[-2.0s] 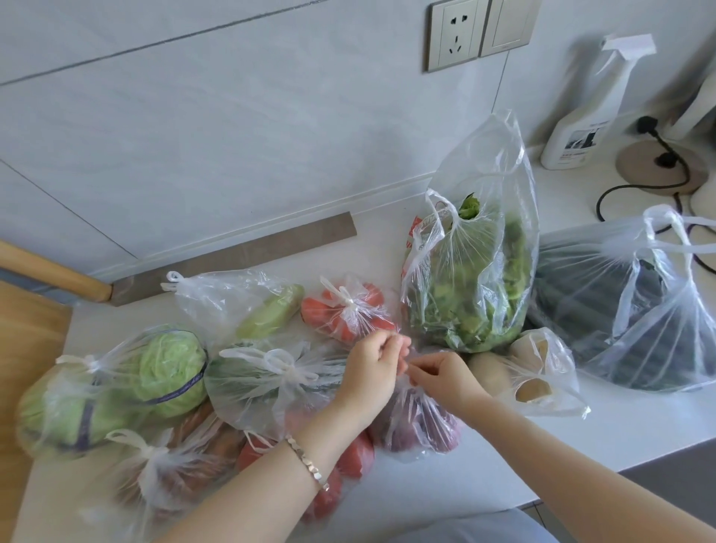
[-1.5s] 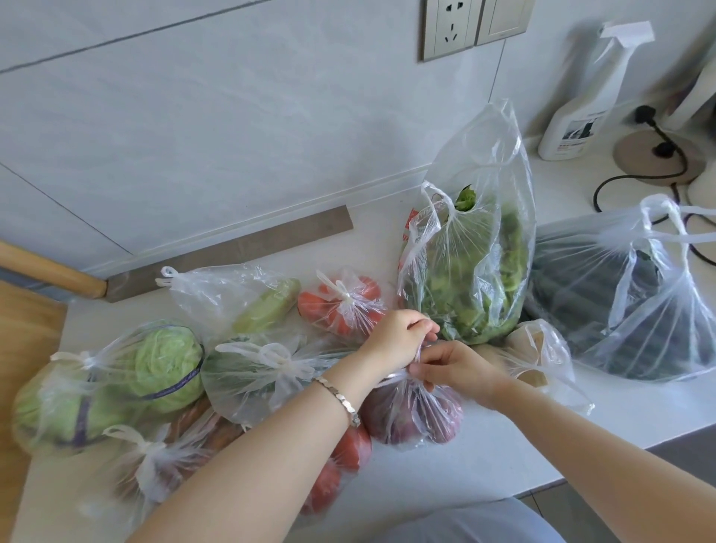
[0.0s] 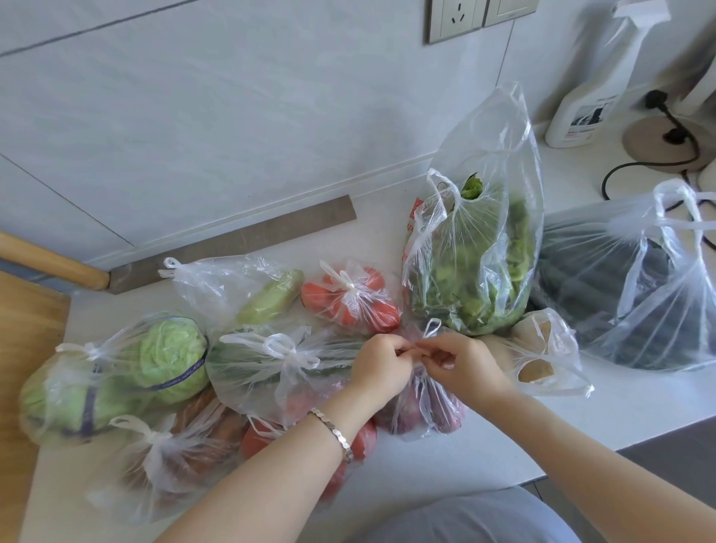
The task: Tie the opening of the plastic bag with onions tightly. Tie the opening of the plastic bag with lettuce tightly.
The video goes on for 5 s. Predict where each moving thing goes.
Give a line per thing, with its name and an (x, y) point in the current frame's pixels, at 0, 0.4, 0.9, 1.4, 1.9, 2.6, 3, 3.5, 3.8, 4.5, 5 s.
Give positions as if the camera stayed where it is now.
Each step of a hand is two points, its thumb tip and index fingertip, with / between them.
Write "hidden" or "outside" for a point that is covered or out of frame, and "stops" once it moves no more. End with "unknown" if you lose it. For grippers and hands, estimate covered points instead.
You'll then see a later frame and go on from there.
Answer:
plastic bag of red onions: (423, 403) (422, 403) (424, 402) (423, 399) (424, 400) (414, 348) stops
plastic bag of leafy lettuce: (472, 253) (472, 253) (472, 253) (472, 253) (472, 253) (472, 253) (465, 273) (488, 239) (498, 168) (453, 218) (441, 239)
left hand: (421, 344)/(424, 356) (421, 347)/(413, 363) (420, 349)/(421, 352) (420, 349)/(425, 360) (411, 355)/(407, 378) (398, 297)/(404, 306) (454, 202)/(427, 207) (412, 115)/(418, 122) (417, 20)/(442, 37) (470, 137)/(453, 136) (406, 195)/(400, 205)
right hand: (424, 355)/(414, 345) (418, 357)/(413, 355) (428, 371)/(420, 365) (424, 361)/(422, 362) (432, 369)/(442, 381) (441, 310)/(440, 311) (507, 151)/(510, 136) (516, 86)/(538, 104) outside (453, 120)/(471, 122) (483, 170)/(497, 168)

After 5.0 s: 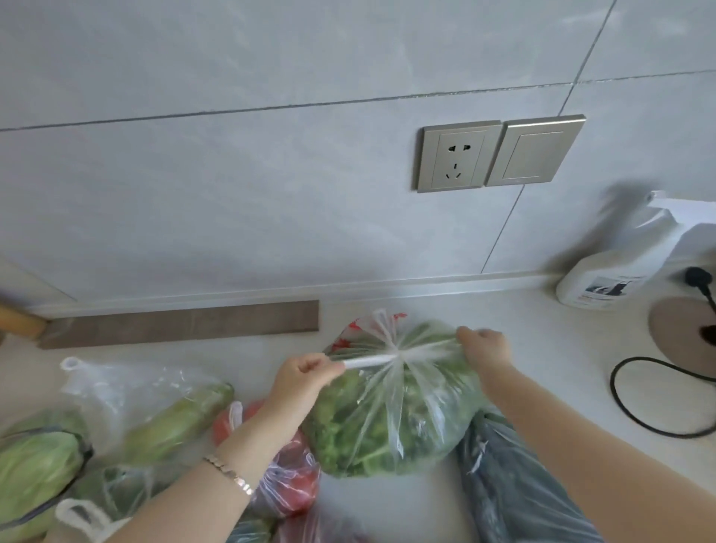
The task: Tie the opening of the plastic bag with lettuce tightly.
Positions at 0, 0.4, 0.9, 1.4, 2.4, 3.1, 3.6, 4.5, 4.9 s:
plastic bag of leafy lettuce: (392, 403) (391, 404) (391, 403) (394, 409) (399, 419) stops
left hand: (348, 361)/(329, 382) (392, 378)/(388, 391) (387, 369)/(394, 378) (313, 345)/(318, 351) (394, 310)/(411, 311) (404, 348)/(402, 358) (395, 341)/(397, 356) (391, 354)/(393, 362) (399, 358)/(401, 359)
right hand: (458, 335)/(471, 346) (386, 376)/(399, 370) (392, 377)/(402, 370) (462, 339)/(471, 351) (390, 350)/(404, 369) (408, 343)/(404, 352) (402, 343)/(397, 329) (397, 362)/(409, 358) (407, 386)/(398, 379)

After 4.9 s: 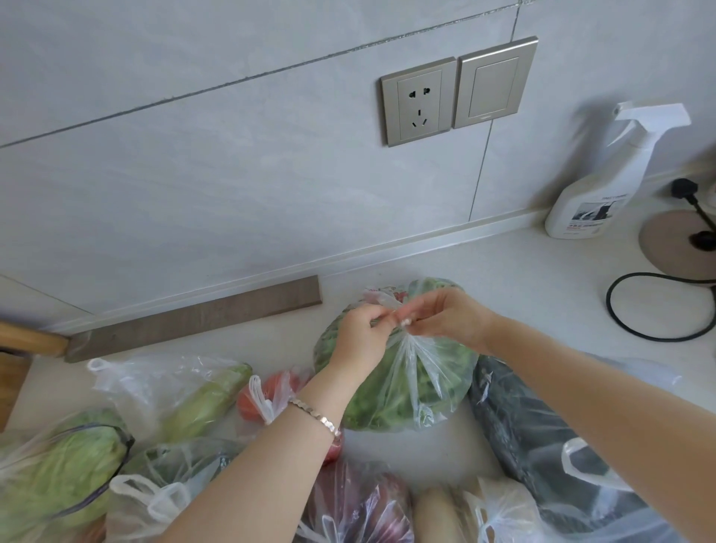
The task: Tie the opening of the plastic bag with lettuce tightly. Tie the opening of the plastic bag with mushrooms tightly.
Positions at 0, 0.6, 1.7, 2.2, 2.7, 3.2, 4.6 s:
small plastic bag of beige mushrooms: (477, 514) (477, 514) outside outside outside outside outside
left hand: (395, 306)/(399, 308) (374, 313)/(379, 322) outside (424, 502)/outside outside/(508, 480) outside (478, 507)/(478, 502)
right hand: (406, 330)/(396, 324) (411, 360)/(409, 355) (483, 527)/outside (476, 530)/outside outside (526, 528)/(529, 537) (501, 511)/(496, 486)

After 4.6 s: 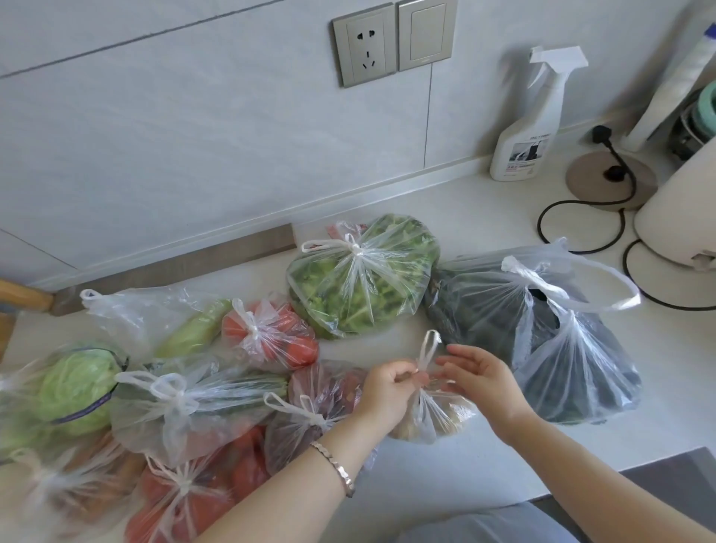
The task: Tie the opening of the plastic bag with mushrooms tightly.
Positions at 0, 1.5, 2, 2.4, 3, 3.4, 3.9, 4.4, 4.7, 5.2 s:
left hand: (426, 369)/(427, 368) (420, 375)/(419, 377) (432, 372)/(429, 384) (426, 376)/(422, 388) (421, 373)/(421, 383) (419, 379)/(425, 387) (417, 379)/(423, 388) (420, 384)/(425, 395) (412, 383)/(415, 391) (390, 373)/(390, 381)
right hand: (443, 368)/(439, 352) (428, 367)/(423, 380) (428, 370)/(429, 383) (424, 385)/(416, 385) (424, 390)/(424, 385) (424, 394)/(425, 398) (429, 394)/(416, 388) (439, 421)/(434, 408) (453, 430)/(433, 413) (457, 432)/(440, 419)

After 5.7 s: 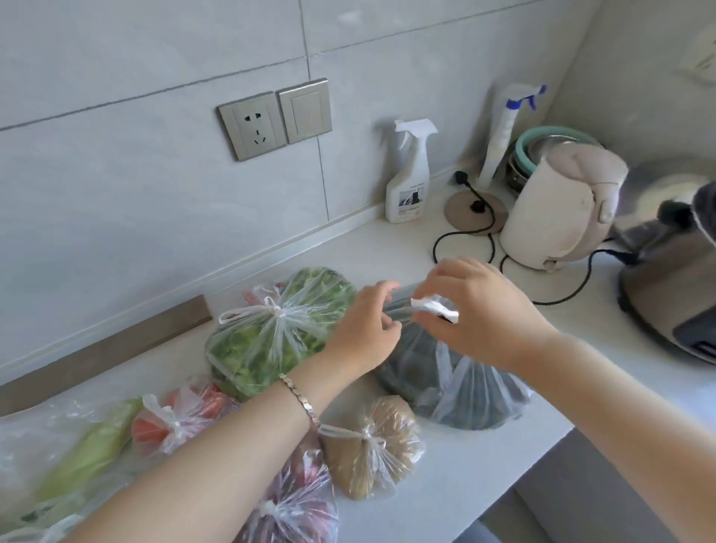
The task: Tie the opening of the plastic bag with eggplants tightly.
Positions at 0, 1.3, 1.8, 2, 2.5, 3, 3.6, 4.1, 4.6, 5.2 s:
large plastic bag of dark eggplants: (447, 367) (492, 327) (476, 332) (474, 330) (447, 344) (443, 352) (455, 336) (447, 347) (456, 342) (455, 341)
left hand: (396, 317)/(401, 282) (410, 229)/(435, 200) (484, 272)/(482, 215) (491, 266)/(497, 239) (392, 319)/(386, 346) (455, 349)/(404, 315) (405, 274)/(410, 281) (420, 278)/(406, 265) (468, 277)/(449, 255) (435, 265)/(445, 252)
right hand: (411, 309)/(411, 296) (557, 220)/(534, 213) (483, 252)/(470, 259) (475, 243)/(501, 251) (494, 305)/(511, 301) (440, 313)/(437, 305) (487, 257)/(493, 258) (479, 266)/(462, 260) (459, 235)/(452, 228) (441, 289)/(451, 303)

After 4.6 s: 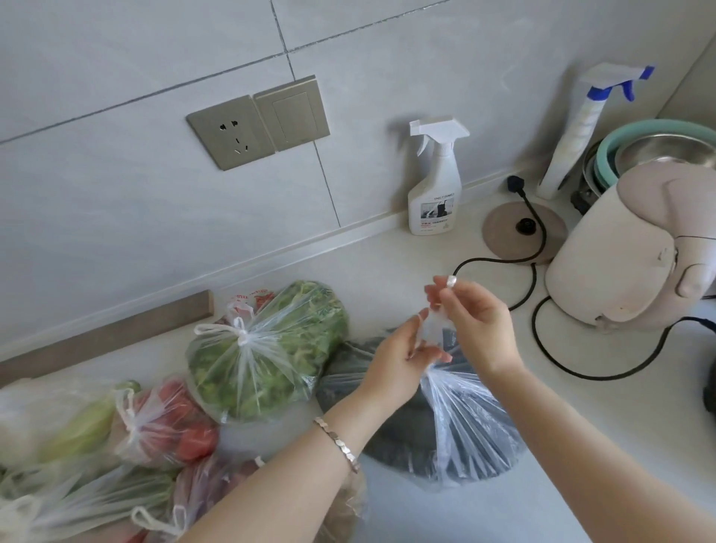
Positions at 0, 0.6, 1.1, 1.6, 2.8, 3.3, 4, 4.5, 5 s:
left hand: (447, 344)/(436, 308) (409, 321)/(422, 308) (445, 311)/(443, 318) (438, 309)/(426, 310) (425, 352)/(425, 375) (430, 364)/(424, 383) (428, 365)/(417, 382) (425, 371)/(424, 384) (412, 375)/(419, 387)
right hand: (442, 291)/(432, 282) (420, 346)/(424, 369) (435, 358)/(444, 365) (425, 351)/(426, 373) (427, 349)/(437, 342) (432, 371)/(421, 360) (427, 371)/(430, 363) (429, 377)/(414, 374) (438, 396)/(434, 397)

